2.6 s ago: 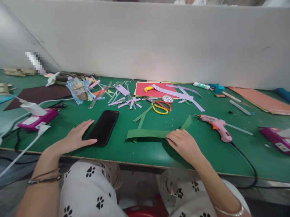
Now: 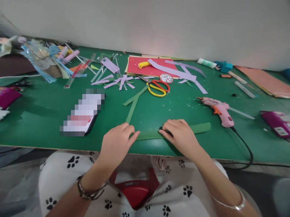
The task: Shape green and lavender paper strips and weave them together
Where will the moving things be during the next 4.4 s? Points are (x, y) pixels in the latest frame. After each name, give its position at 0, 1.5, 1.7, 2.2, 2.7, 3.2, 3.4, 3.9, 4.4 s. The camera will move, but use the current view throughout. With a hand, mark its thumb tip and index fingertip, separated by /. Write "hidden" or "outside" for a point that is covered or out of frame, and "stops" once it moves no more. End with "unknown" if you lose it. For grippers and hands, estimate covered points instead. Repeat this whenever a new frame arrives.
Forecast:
left hand: (136, 131)/(130, 138) (145, 141)/(144, 141) (143, 139)/(138, 142) (138, 132)/(131, 137) (134, 130)/(127, 136) (124, 138)/(135, 131) (158, 157)/(160, 137) (145, 159)/(139, 137) (136, 158)/(135, 139)
right hand: (160, 129)/(165, 135) (162, 141)/(162, 142) (158, 136)/(162, 141) (156, 129)/(163, 134) (157, 128)/(165, 134) (157, 127)/(164, 135) (158, 127)/(164, 134) (158, 129)/(163, 134) (160, 131)/(166, 134)

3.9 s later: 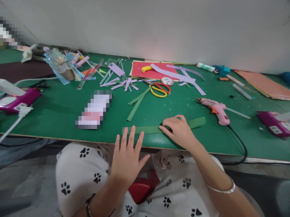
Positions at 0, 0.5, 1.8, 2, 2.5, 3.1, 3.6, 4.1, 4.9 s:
wide green paper strip: (163, 128) (163, 129) (161, 129) (160, 129) (161, 129) (164, 128) (163, 129) (163, 129) (159, 139)
left hand: (148, 151)/(143, 132) (139, 150)/(139, 133) (179, 158)/(171, 131) (174, 157)/(166, 131) (151, 153)/(149, 132) (137, 152)/(138, 134) (129, 151)/(138, 135) (128, 152)/(137, 137) (165, 151)/(166, 143)
right hand: (160, 125)/(164, 130) (161, 127)/(167, 130) (180, 125)/(184, 129) (182, 125)/(187, 129) (188, 125)/(190, 130) (152, 143)/(151, 123) (162, 151)/(165, 128) (187, 141)/(187, 125) (192, 152)/(184, 148)

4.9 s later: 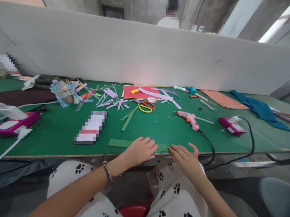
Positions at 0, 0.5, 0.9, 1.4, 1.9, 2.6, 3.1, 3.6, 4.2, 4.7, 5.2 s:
wide green paper strip: (147, 146) (143, 143) (141, 140) (148, 138) (154, 149) (146, 151) (141, 145) (145, 148) (146, 141) (151, 141) (150, 147)
left hand: (153, 156)/(154, 150) (157, 146)/(155, 148) (152, 140)/(148, 142) (112, 126)/(108, 132) (151, 151)/(147, 142) (151, 142)/(147, 152) (140, 144)/(134, 152) (148, 147)/(143, 150) (139, 132)/(142, 126) (136, 134)/(130, 141) (124, 137)/(127, 131)
right hand: (172, 153)/(168, 152) (166, 146)/(166, 153) (161, 142)/(170, 152) (173, 140)/(181, 148) (175, 144)/(176, 150) (168, 139)/(164, 142) (177, 136)/(176, 143) (157, 148)/(156, 153) (161, 144)/(161, 150) (161, 138)/(168, 149) (171, 148)/(171, 154)

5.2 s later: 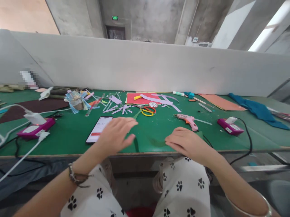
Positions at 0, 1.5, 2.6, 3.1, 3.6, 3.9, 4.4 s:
wide green paper strip: (153, 142) (130, 132) (149, 149) (153, 144) (152, 140) (142, 137) (145, 137)
left hand: (132, 132)/(134, 129) (125, 130)/(121, 137) (132, 142)/(128, 153) (127, 134)/(132, 131) (149, 139)/(141, 145) (138, 135)/(131, 141) (141, 131)/(135, 139)
right hand: (171, 141)/(172, 148) (186, 132)/(183, 137) (161, 146)/(167, 155) (165, 143)/(168, 150) (160, 136)/(159, 143) (176, 131)/(176, 138) (152, 138)/(158, 146)

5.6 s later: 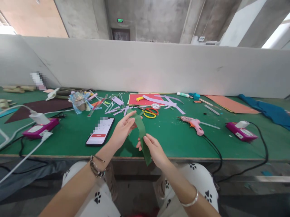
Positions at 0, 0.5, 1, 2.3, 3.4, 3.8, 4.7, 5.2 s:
wide green paper strip: (140, 125) (136, 141) (141, 142) (146, 135) (145, 138) stops
left hand: (138, 118)/(137, 112) (143, 130)/(142, 110) (150, 136)/(155, 131) (140, 141)/(141, 139) (137, 142)/(133, 146) (131, 142)/(128, 147) (130, 141)/(124, 146) (124, 143)/(117, 148)
right hand: (142, 136)/(138, 141) (154, 133)/(156, 124) (157, 138)/(154, 140) (150, 140)/(149, 141) (145, 140)/(146, 143) (140, 143)/(142, 145) (139, 140)/(144, 143) (139, 140)/(144, 143)

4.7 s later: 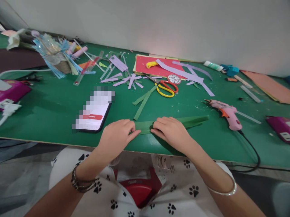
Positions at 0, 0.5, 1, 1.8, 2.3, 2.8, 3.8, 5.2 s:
left hand: (138, 130)/(129, 135) (129, 131)/(120, 137) (120, 132)/(123, 130) (145, 131)/(144, 133) (157, 130)/(150, 134) (156, 130)/(149, 134) (150, 130)/(142, 134) (143, 130)/(137, 134)
right hand: (151, 129)/(157, 132) (151, 129)/(156, 132) (151, 129)/(156, 132) (170, 135)/(168, 134) (173, 130)/(174, 134) (186, 132)/(185, 136) (168, 128)/(171, 134) (187, 129)/(190, 136)

